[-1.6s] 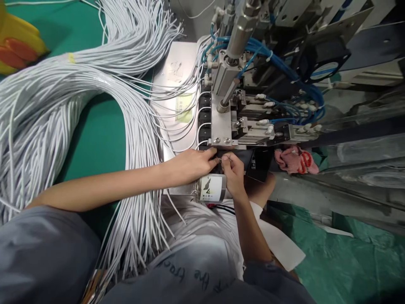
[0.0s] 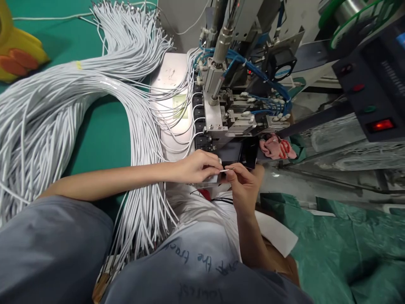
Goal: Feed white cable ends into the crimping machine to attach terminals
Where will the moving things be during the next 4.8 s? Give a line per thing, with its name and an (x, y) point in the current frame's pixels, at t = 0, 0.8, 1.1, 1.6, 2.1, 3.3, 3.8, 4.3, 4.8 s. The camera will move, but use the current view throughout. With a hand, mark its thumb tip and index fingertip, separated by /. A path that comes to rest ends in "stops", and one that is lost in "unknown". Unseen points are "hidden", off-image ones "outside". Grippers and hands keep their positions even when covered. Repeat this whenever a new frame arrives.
white cable: (223, 171) (223, 164) (221, 162) (214, 148) (215, 147) (209, 147) (201, 132) stops
white cable: hidden hidden hidden hidden hidden hidden hidden (191, 188) (232, 188)
left hand: (221, 171)/(221, 178) (214, 162)/(210, 167) (219, 162)/(216, 168) (205, 150)/(204, 153) (202, 150)/(210, 147) (191, 150)/(191, 154) (189, 137)/(193, 137) (224, 191)/(225, 188) (221, 186)/(224, 192)
right hand: (227, 171)/(225, 171) (224, 165)/(223, 172) (227, 156)/(223, 163) (219, 145)/(220, 153) (218, 146)/(219, 153) (217, 142)/(218, 153) (172, 191)/(170, 192) (192, 191)/(187, 190) (236, 187)/(242, 188)

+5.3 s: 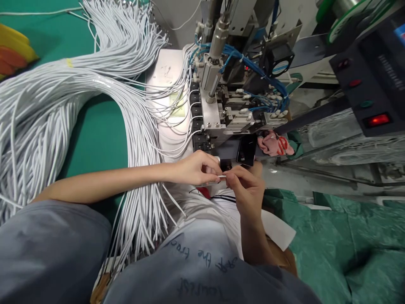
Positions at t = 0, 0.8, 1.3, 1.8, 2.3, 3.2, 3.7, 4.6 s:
white cable: (222, 177) (221, 174) (221, 165) (216, 146) (213, 145) (210, 145) (199, 131) (198, 132)
left hand: (221, 179)/(218, 184) (220, 175)/(220, 181) (213, 164)/(213, 166) (204, 149)/(205, 151) (201, 150)/(210, 146) (190, 148)/(191, 153) (187, 136)/(190, 138) (222, 167)/(219, 166)
right hand: (227, 174)/(222, 176) (222, 171)/(222, 176) (223, 166)/(222, 173) (223, 147)/(217, 150) (216, 142)/(217, 151) (221, 140)/(221, 151) (164, 185)/(161, 193) (216, 165)/(217, 167)

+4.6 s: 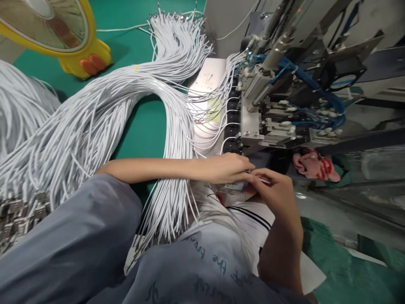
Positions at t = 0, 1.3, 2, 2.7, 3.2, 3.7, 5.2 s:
white cable: (249, 172) (252, 171) (252, 165) (248, 162) (249, 160) (246, 154) (244, 153)
left hand: (255, 179)/(249, 178) (248, 176)/(245, 179) (248, 170)/(245, 177) (244, 162)/(242, 166) (240, 159)/(237, 162) (237, 155)/(231, 159) (231, 156)/(237, 154)
right hand: (247, 176)/(246, 178) (255, 169)/(249, 170) (257, 163)/(250, 168) (253, 160)/(251, 169) (252, 160)/(252, 172) (256, 153)/(249, 161) (247, 152)/(245, 162)

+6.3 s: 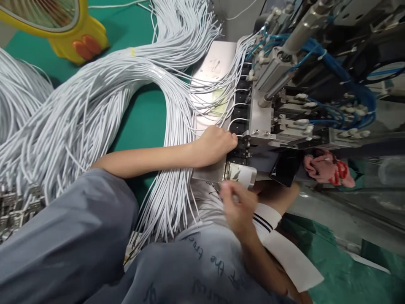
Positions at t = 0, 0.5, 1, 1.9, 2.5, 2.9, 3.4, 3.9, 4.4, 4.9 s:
white cable: hidden hidden hidden (269, 198) (267, 195) (261, 191) (261, 189) (259, 180) (255, 159) (251, 155)
left hand: (223, 139)/(225, 142) (241, 176)/(242, 180) (264, 204)/(262, 197) (259, 195)/(246, 199) (259, 195)/(254, 197) (256, 191)/(254, 198) (253, 189)/(252, 196) (246, 178)/(242, 183) (243, 161)/(240, 164) (234, 158)/(246, 157)

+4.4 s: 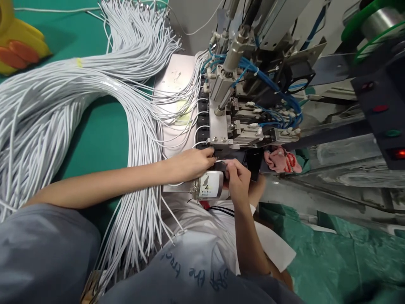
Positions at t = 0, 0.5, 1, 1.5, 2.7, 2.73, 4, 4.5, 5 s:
white cable: (219, 161) (217, 158) (216, 158) (218, 159) (211, 158) (211, 158) (201, 143) stops
white cable: hidden hidden hidden hidden hidden hidden (175, 211) (230, 208) (226, 200)
left hand: (210, 165)/(208, 167) (202, 162)/(214, 159) (205, 162)/(213, 159) (205, 163)/(213, 159) (196, 161)/(197, 164) (195, 160)/(194, 164) (227, 201)/(225, 202) (220, 209)/(217, 211) (228, 207)/(219, 208)
right hand: (228, 162)/(221, 167) (220, 156)/(221, 166) (220, 155)/(219, 164) (225, 161)/(219, 158) (219, 154)/(221, 163) (219, 153)/(221, 163) (175, 192)/(170, 192) (235, 210)/(237, 210) (233, 201)/(222, 196)

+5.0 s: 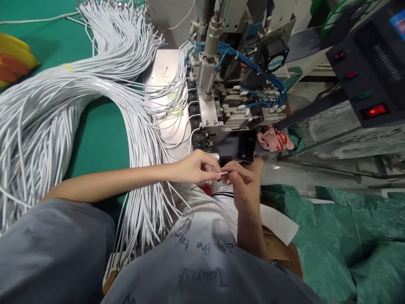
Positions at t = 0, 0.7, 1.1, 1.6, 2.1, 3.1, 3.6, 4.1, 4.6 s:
white cable: (223, 173) (217, 168) (217, 162) (217, 156) (215, 144) (213, 141) (210, 142) (197, 127) (193, 129)
left hand: (225, 178)/(219, 182) (215, 168)/(209, 173) (211, 160)/(208, 166) (210, 154)/(206, 160) (208, 150)/(207, 155) (201, 147)/(209, 145) (195, 147)/(200, 147) (186, 137)/(191, 134) (210, 154)/(205, 157)
right hand: (229, 172)/(220, 171) (221, 166)/(219, 173) (220, 163)/(219, 171) (218, 157)/(218, 167) (223, 147)/(218, 151) (216, 140)/(216, 147) (215, 138)/(216, 148) (206, 166)/(202, 171) (171, 185)/(168, 191)

